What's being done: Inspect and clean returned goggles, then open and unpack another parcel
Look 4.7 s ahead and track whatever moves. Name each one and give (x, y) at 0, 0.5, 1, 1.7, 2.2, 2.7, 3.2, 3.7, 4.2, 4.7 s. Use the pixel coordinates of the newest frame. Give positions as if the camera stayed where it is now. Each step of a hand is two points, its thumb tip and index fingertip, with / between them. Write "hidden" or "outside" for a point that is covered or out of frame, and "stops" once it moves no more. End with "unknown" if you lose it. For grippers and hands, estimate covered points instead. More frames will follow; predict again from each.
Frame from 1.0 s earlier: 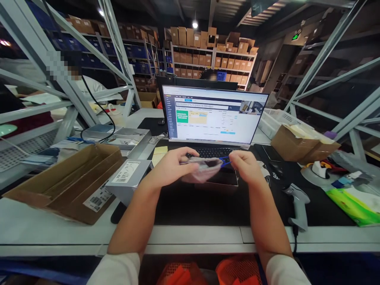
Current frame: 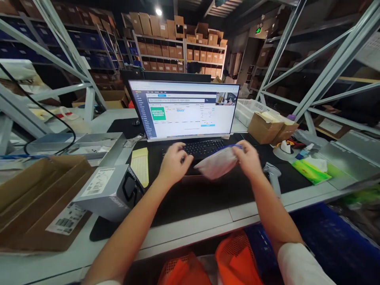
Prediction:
grey drawstring goggles pouch: (218, 164) (239, 156) (241, 162) (190, 198) (195, 198) (208, 192) (205, 194) (201, 197) (197, 200) (195, 199)
black goggles case: (195, 168) (205, 164) (201, 192) (198, 199) (197, 202) (205, 196) (208, 197) (193, 209) (201, 201) (198, 204)
left hand: (190, 157)/(186, 161) (200, 162)/(193, 164) (191, 205)/(185, 216) unknown
right hand: (231, 149)/(233, 149) (257, 154)/(256, 154) (261, 163)/(260, 160) (209, 197)/(204, 193) (207, 196)/(206, 198) (219, 189)/(210, 184) (220, 182)/(218, 186) (190, 203)/(190, 205) (219, 196)/(212, 192) (218, 192)/(214, 194)

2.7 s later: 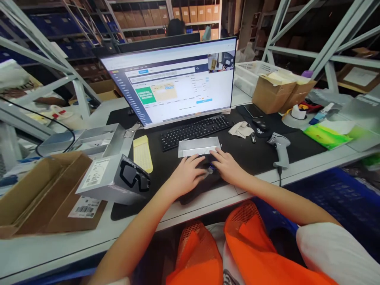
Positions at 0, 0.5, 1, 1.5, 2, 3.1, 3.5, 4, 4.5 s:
grey drawstring goggles pouch: (210, 170) (206, 173) (202, 176) (198, 179) (198, 179) hidden hidden hidden hidden
black goggles case: (206, 175) (209, 175) (193, 188) (201, 181) (200, 183) (209, 178) (203, 178) (198, 167) (202, 142)
left hand: (199, 175)/(207, 173) (203, 173)/(210, 173) (198, 196)/(192, 168) (196, 199)/(188, 188) (197, 200)/(183, 195) (206, 189)/(203, 169) (200, 169)/(203, 172) (164, 159)/(170, 167) (170, 140)/(175, 144)
right hand: (221, 167)/(211, 163) (221, 160)/(219, 164) (190, 183)/(192, 184) (221, 174)/(214, 170) (221, 169)/(218, 171) (203, 173)/(210, 179) (204, 179)/(202, 170) (224, 162)/(224, 163) (230, 136)/(230, 138)

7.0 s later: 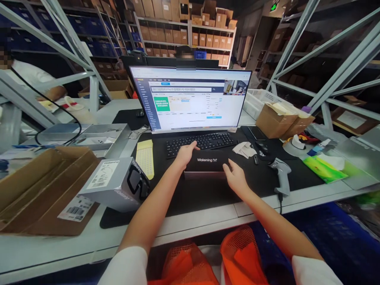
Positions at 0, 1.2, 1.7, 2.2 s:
left hand: (197, 141)/(199, 150) (198, 155)/(201, 155) (130, 201)/(99, 189) unknown

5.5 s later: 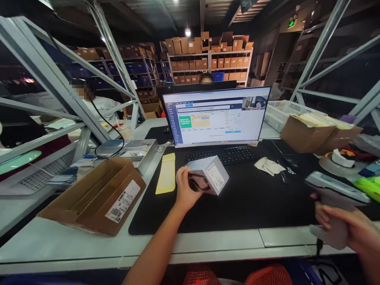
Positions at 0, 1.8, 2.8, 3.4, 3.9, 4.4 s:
silver goggles box with barcode: (207, 176) (215, 183) (207, 184) stops
left hand: (201, 186)/(189, 167) (206, 202)/(201, 172) (178, 165)/(180, 160) (177, 178)/(166, 171) (172, 179)/(166, 172) (170, 176)/(168, 179)

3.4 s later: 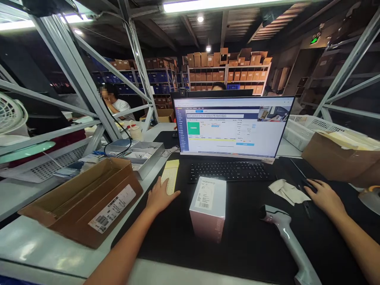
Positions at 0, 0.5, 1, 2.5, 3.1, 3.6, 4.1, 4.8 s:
yellow sticker sheet: (170, 176) (168, 176) (172, 178) (161, 167) (166, 135) (153, 134) (145, 130) (139, 132)
left hand: (177, 190)/(167, 179) (171, 190)/(166, 180) (169, 186)/(167, 189) (170, 163)/(167, 160) (186, 150)/(174, 133) (182, 148)/(168, 132) (181, 149)/(172, 151) (179, 149)/(170, 141)

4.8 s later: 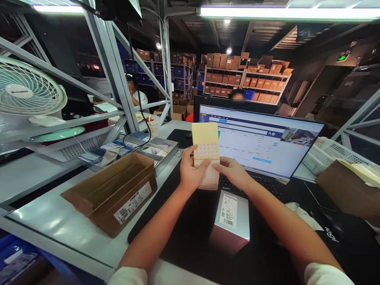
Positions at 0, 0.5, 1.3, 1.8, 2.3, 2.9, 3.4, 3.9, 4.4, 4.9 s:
yellow sticker sheet: (207, 156) (212, 161) (219, 156) (215, 156) (215, 155) (210, 155) (211, 153) (211, 153) (192, 173) (180, 179)
left hand: (209, 160)/(200, 151) (208, 156)/(209, 153) (216, 168)/(221, 162) (214, 169)/(214, 162) (215, 168)/(215, 162) (210, 168)/(210, 159) (209, 167)/(209, 159) (208, 168)/(209, 161) (194, 158)/(195, 156) (185, 165)/(182, 167)
right hand: (212, 163)/(210, 163) (217, 159)/(217, 161) (219, 162)/(222, 167) (218, 162)/(218, 167) (216, 162)/(218, 167) (214, 160)/(216, 166) (212, 160)/(212, 164) (211, 160)/(213, 165) (243, 185)/(242, 187) (249, 215)/(252, 223)

